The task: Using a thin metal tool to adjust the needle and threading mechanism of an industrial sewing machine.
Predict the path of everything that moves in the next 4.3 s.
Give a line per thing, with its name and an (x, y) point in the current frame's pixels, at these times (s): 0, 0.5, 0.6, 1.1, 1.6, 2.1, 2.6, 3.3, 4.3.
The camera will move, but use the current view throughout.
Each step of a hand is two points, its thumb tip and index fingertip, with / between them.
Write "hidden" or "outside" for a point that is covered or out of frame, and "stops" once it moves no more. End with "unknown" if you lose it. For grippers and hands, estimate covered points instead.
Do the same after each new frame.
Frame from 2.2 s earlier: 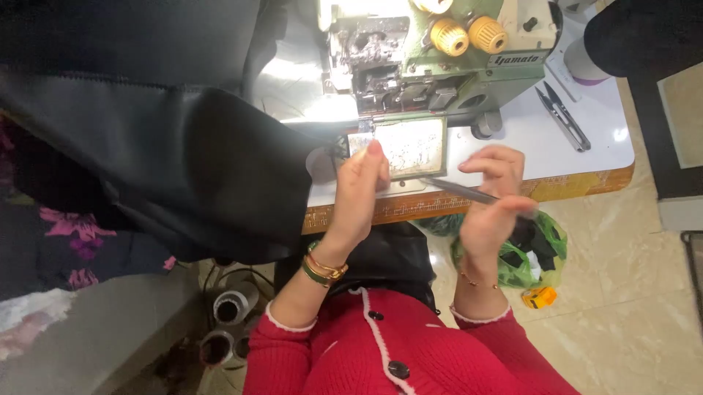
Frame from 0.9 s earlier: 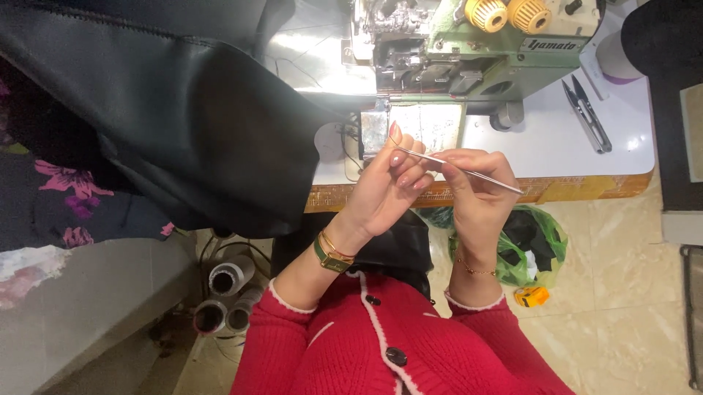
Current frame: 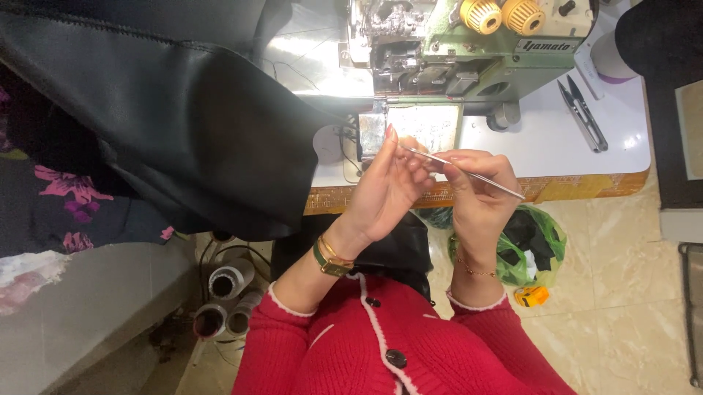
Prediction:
long metal tweezers: (464, 172) (447, 125) (446, 123) (447, 125) (445, 123) (444, 121) (438, 121) (439, 114) (444, 111)
thin black thread: (400, 143) hidden hidden hidden hidden hidden hidden (418, 129) (419, 131)
left hand: (387, 132)/(406, 160) (402, 193)/(418, 145) (406, 202)/(426, 155) (405, 228)/(446, 196) (409, 229)/(451, 205) (411, 229)/(454, 210) (411, 229)/(455, 213) (412, 231)/(456, 221) (416, 237)/(458, 239)
right hand: (445, 161)/(454, 164) (431, 116)/(436, 117) (431, 115)/(436, 116) (431, 112)/(432, 113) (430, 112)/(431, 113) (431, 110)/(430, 114) (423, 110)/(422, 112) (425, 111)/(429, 110) (425, 108)/(432, 104)

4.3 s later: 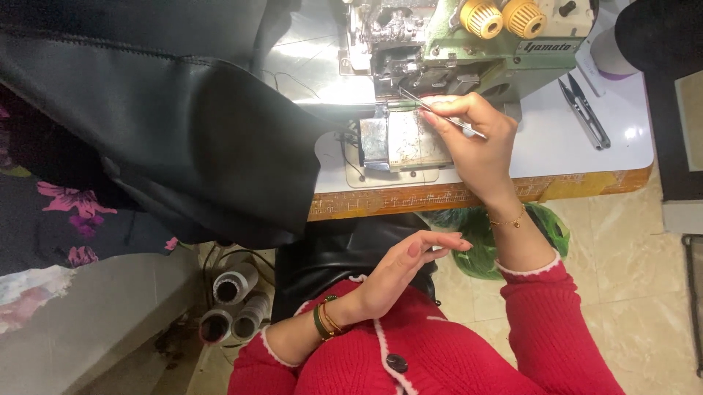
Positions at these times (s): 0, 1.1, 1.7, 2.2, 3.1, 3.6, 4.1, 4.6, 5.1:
long metal tweezers: (443, 114) (444, 119) (442, 119) (441, 116) (442, 115) (442, 117) (442, 114) (437, 115) (465, 121)
left hand: (418, 241)/(460, 241) (418, 241)/(457, 246) (418, 242)/(456, 246) (418, 242)/(455, 247) (418, 242)/(456, 247) (419, 244)/(456, 247) (419, 244)/(455, 249) (419, 244)/(454, 248) (416, 227)/(416, 197)
right hand: (424, 112)/(431, 108) (428, 117)/(433, 118) (425, 117)/(431, 118) (424, 115)/(431, 113) (426, 110)/(431, 111) (423, 113)/(430, 112) (421, 110)/(431, 109) (418, 113)/(426, 111) (449, 118)/(462, 125)

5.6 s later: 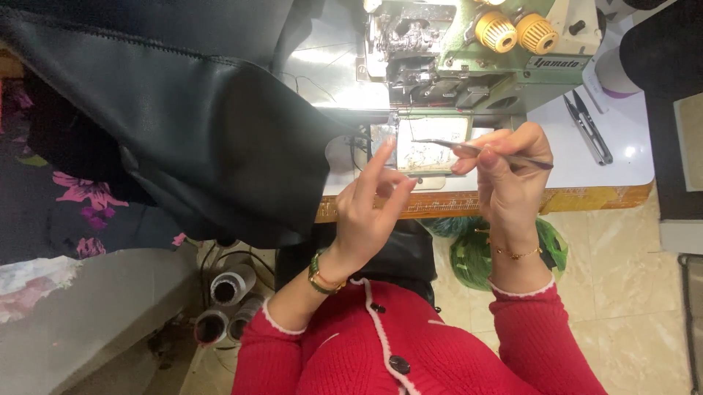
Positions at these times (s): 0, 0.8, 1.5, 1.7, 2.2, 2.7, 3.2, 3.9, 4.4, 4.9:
long metal tweezers: (483, 154) (484, 163) (459, 176) (455, 177) (459, 174) (438, 147) (427, 144) (420, 131) (426, 132) (443, 105)
left hand: (411, 179)/(391, 144) (412, 144)/(418, 136) (391, 136)/(415, 135) (388, 136)/(413, 135) (388, 139)/(414, 133) (386, 221)/(395, 207) (387, 223)/(398, 215) (387, 222)/(398, 218) (389, 223)/(400, 220) (391, 226)/(402, 223)
right hand: (487, 150)/(497, 153) (474, 164)/(487, 165) (438, 171)/(448, 174) (436, 174)/(446, 176) (443, 166)/(448, 172) (429, 137)/(433, 145) (414, 131)/(420, 140) (406, 119)/(410, 126) (412, 118)/(419, 123) (430, 90)/(435, 96)

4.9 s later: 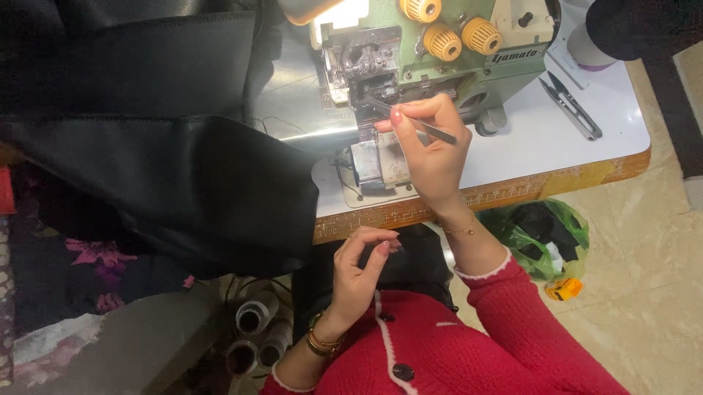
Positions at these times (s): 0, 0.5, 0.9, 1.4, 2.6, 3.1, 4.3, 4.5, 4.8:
long metal tweezers: (412, 122) (411, 122) (415, 121) (415, 120) (419, 135) (421, 135) (414, 147) (420, 140) (419, 134)
right hand: (397, 110)/(403, 115) (397, 115)/(406, 117) (400, 114)/(407, 115) (401, 110)/(410, 115) (396, 130)/(407, 131) (400, 129)/(410, 130) (396, 149)/(402, 150) (406, 142)/(411, 144) (404, 133)/(410, 135)

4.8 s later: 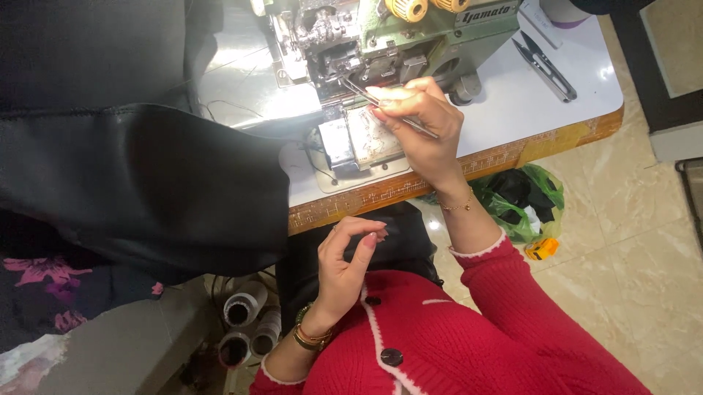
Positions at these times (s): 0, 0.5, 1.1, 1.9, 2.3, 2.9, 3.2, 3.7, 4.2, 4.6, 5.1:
long metal tweezers: (390, 110) (390, 114) (420, 139) (400, 154) (400, 152) (397, 139) (375, 137) (369, 135) (362, 125) (372, 114) (378, 118)
thin black thread: hidden hidden (356, 109) (345, 123) (343, 123) hidden hidden hidden hidden hidden hidden
left hand: (371, 234)/(383, 227) (372, 234)/(384, 227) (346, 161)/(340, 136) (328, 130)/(339, 126) (329, 132)/(340, 124) (348, 176)/(342, 153) (344, 201)/(343, 183) (346, 203)/(347, 186) (345, 203)/(347, 186) (346, 204)/(350, 188) (347, 206)/(352, 191)
right hand: (374, 110)/(380, 112) (368, 114)/(373, 117) (411, 135)/(423, 142) (382, 158)/(392, 161) (381, 156)/(392, 160) (384, 126)/(389, 136) (364, 129)/(371, 139) (351, 122)/(360, 133) (348, 110)/(356, 123) (359, 102)/(369, 112) (369, 110)/(377, 121)

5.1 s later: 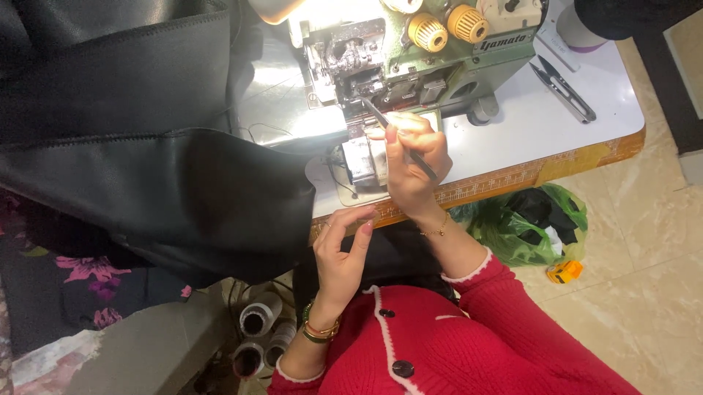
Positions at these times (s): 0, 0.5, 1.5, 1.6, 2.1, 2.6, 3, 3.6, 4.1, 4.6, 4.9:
long metal tweezers: (400, 138) (408, 126) (419, 200) (419, 199) (422, 201) (453, 180) (435, 186) (412, 195) (395, 201) (395, 201) (451, 148)
thin black thread: hidden hidden (366, 148) (365, 148) (367, 152) (366, 142) (366, 135) (366, 133) (370, 149) stops
left hand: (369, 221)/(373, 207) (371, 223)/(376, 211) (331, 160)/(331, 144) (345, 162)/(343, 143) (326, 157)/(329, 161) (334, 179)/(325, 179) (342, 188)/(335, 188) (341, 186)/(335, 182) (355, 188)/(344, 174) (329, 188)/(333, 190) (304, 206)/(310, 207)
right hand: (391, 131)/(399, 141) (391, 111)/(400, 126) (410, 194)/(423, 203) (410, 196)/(422, 204) (400, 199)/(421, 201) (473, 183)/(462, 173) (352, 146)/(357, 123) (377, 137)/(376, 137) (377, 160)/(377, 156) (418, 206)/(380, 171) (486, 153)/(433, 137)

